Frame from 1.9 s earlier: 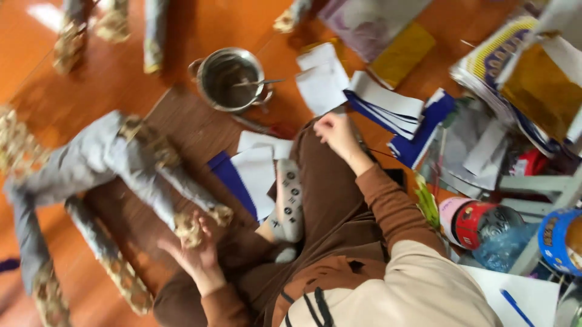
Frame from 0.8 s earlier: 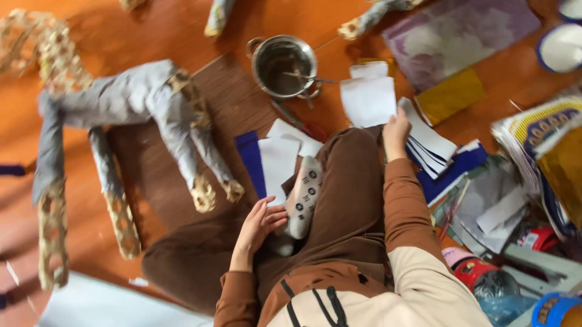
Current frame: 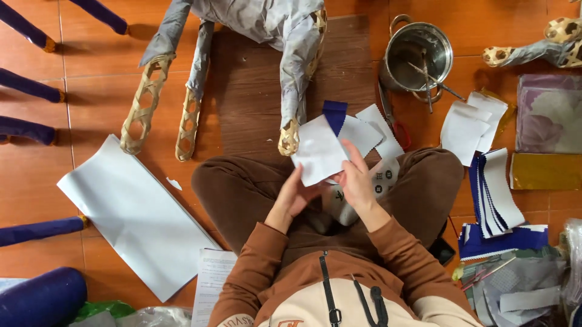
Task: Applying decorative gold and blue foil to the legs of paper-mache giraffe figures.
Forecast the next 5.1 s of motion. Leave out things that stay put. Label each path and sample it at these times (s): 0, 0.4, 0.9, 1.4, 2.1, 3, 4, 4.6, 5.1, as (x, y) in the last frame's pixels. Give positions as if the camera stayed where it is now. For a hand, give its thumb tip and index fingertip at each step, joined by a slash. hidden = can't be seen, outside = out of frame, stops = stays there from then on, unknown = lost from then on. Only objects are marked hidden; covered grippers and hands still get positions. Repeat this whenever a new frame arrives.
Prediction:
gold foil square with white backing: (320, 150) (282, 157) (271, 145) (277, 145) (288, 154) (286, 142) (275, 142) (283, 145) (273, 156)
left hand: (298, 161)/(311, 164) (263, 148)/(277, 146) (281, 158)/(277, 142) (284, 143)/(287, 138) (286, 134)/(281, 114) (298, 137)/(294, 117) (292, 136)/(290, 120) (288, 140)/(287, 128) (260, 150)/(267, 128)
right hand: (341, 163)/(340, 135) (322, 161)/(314, 141) (284, 146)/(287, 146) (287, 139)/(290, 126) (287, 143)/(290, 118) (292, 144)/(299, 147) (284, 138)/(283, 127) (276, 160)/(271, 130) (385, 131)/(385, 123)

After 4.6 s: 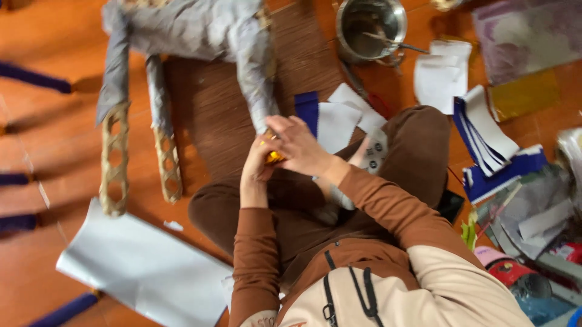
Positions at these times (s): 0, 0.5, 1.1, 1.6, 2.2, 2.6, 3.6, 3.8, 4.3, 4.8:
gold foil square with white backing: (273, 152) (266, 165) (269, 173) (292, 153) stops
blue foil strip with white backing: (489, 124) (489, 124) (453, 119) (461, 135) (354, 164) (354, 162) (443, 205) (379, 203) (367, 140) (419, 97)
blue foil strip with white backing: hidden hidden hidden hidden hidden hidden (420, 205) (421, 209) (412, 189) (402, 189)
left hand: (278, 145)/(274, 134) (254, 162)/(255, 140) (247, 170)/(248, 150) (299, 165)/(301, 155) (345, 189)/(345, 149) (345, 191)/(337, 148) (332, 202)/(330, 197) (339, 194)/(329, 196) (329, 195)/(332, 178) (320, 187)/(319, 176)
right hand: (272, 168)/(257, 141) (368, 110)/(367, 103) (473, 143)/(474, 150) (413, 170)/(423, 175) (357, 147)/(357, 132) (355, 151)/(354, 144) (578, 158)/(578, 157) (405, 175)/(400, 159) (350, 116)/(351, 124) (363, 43)/(363, 44)

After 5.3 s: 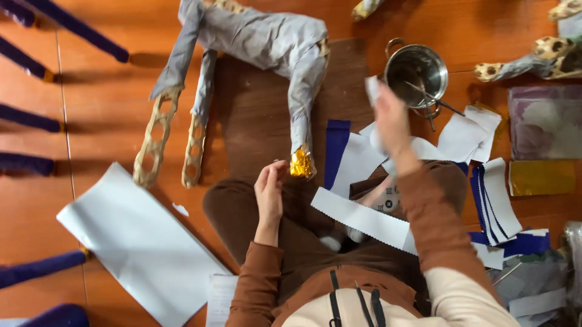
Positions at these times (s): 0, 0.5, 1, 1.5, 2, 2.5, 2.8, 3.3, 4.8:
paper-mache and bamboo giraffe figure: (255, 40) (255, 40) (255, 40) (255, 40) (255, 40) (255, 40) (252, 50) (229, 76) (243, 76)
blue foil strip with white backing: (400, 145) (350, 159) (340, 149) (340, 152) (336, 149) (333, 149) (302, 159) (287, 179) (331, 154)
left hand: (272, 167)/(283, 162) (282, 162)/(284, 166) (279, 159)/(280, 166) (294, 158)/(292, 148) (318, 161)/(302, 140) (311, 161)/(301, 142) (295, 162)/(292, 149) (263, 181)/(234, 167) (317, 170)/(289, 149)
right hand: (375, 102)/(371, 83) (316, 179)/(311, 178) (321, 162)/(328, 165) (322, 162)/(328, 163) (321, 160)/(323, 165) (291, 132)/(300, 128) (296, 140)/(295, 149) (283, 161)/(275, 157) (362, 143)/(365, 148)

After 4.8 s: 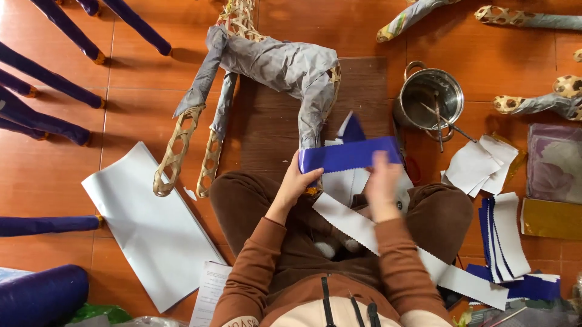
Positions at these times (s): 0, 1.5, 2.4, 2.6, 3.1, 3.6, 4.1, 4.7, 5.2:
blue foil strip with white backing: (346, 156) (334, 147) (304, 153) (300, 140) (327, 130) (320, 133) (311, 142) (308, 150) (311, 140)
left hand: (330, 169)/(305, 146) (360, 149)/(361, 120) (312, 151)/(277, 130) (285, 111)/(262, 91) (313, 139)/(299, 123) (324, 136)/(294, 116) (329, 147)/(299, 114) (304, 99)/(288, 64) (314, 106)/(293, 80)
right hand: (378, 150)/(380, 155) (336, 164)/(337, 160) (307, 135)/(304, 139) (302, 142)/(321, 126) (325, 133)/(326, 140) (366, 132)/(373, 138) (302, 110)/(306, 124) (312, 116)/(321, 115) (332, 103)/(328, 108)

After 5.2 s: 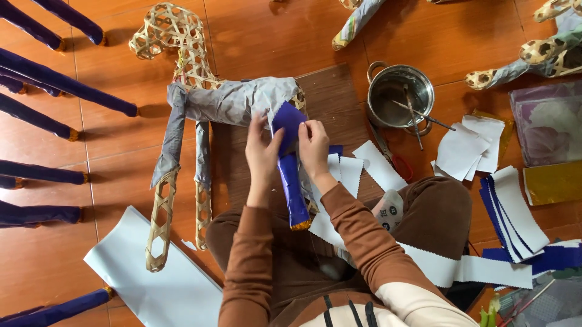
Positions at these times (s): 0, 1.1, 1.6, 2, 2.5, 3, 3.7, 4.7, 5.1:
paper-mache and bamboo giraffe figure: (234, 102) (235, 101) (232, 103) (234, 103) (226, 113) (261, 77) (268, 80) stops
gold foil square with white backing: (301, 225) (301, 225) (301, 225) (301, 225) (301, 225) (350, 155) (365, 162) stops
blue foil strip with white backing: (289, 163) (288, 160) (286, 157) (288, 157) (279, 169) (314, 105) (338, 114) stops
gold foil square with white backing: (461, 152) (461, 152) (461, 152) (461, 152) (461, 152) (461, 152) (438, 149) (258, 219) (255, 207)
left hand: (283, 132)/(258, 112) (294, 162)/(280, 152) (293, 160)/(281, 151) (292, 161)/(280, 151) (141, 248)/(124, 247) (211, 200)/(209, 186) (182, 219)/(205, 199) (252, 200)/(267, 198) (244, 195)/(258, 192)
right hand: (301, 124)/(298, 130) (294, 122)/(289, 108) (278, 117)/(292, 113) (282, 106)/(291, 112) (294, 215)/(291, 190) (327, 151)/(333, 131) (396, 156)/(410, 158) (277, 227)/(276, 212) (292, 213)/(280, 185)

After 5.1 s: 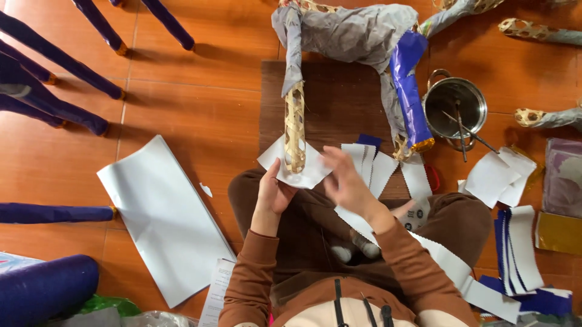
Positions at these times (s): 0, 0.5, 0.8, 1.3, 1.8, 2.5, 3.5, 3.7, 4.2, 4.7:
gold foil square with white backing: (296, 163) (280, 166) (283, 163) (293, 165) (302, 160) (302, 163) (324, 187) (319, 184) (330, 179) (347, 189)
left hand: (275, 155)/(288, 156) (288, 170)/(288, 163) (287, 158)/(290, 157) (289, 144)/(275, 133) (302, 148)/(272, 121) (307, 148)/(297, 136) (289, 192)/(294, 174) (307, 193)/(295, 167) (310, 190)/(301, 173) (331, 191)/(325, 184)
right hand: (324, 181)/(321, 150) (293, 162)/(296, 161) (294, 152)/(295, 147) (294, 155)/(295, 138) (311, 148)/(306, 136) (305, 160)/(307, 149) (317, 180)/(319, 174) (321, 177)/(319, 160) (333, 179)/(334, 149) (340, 184)/(337, 155)

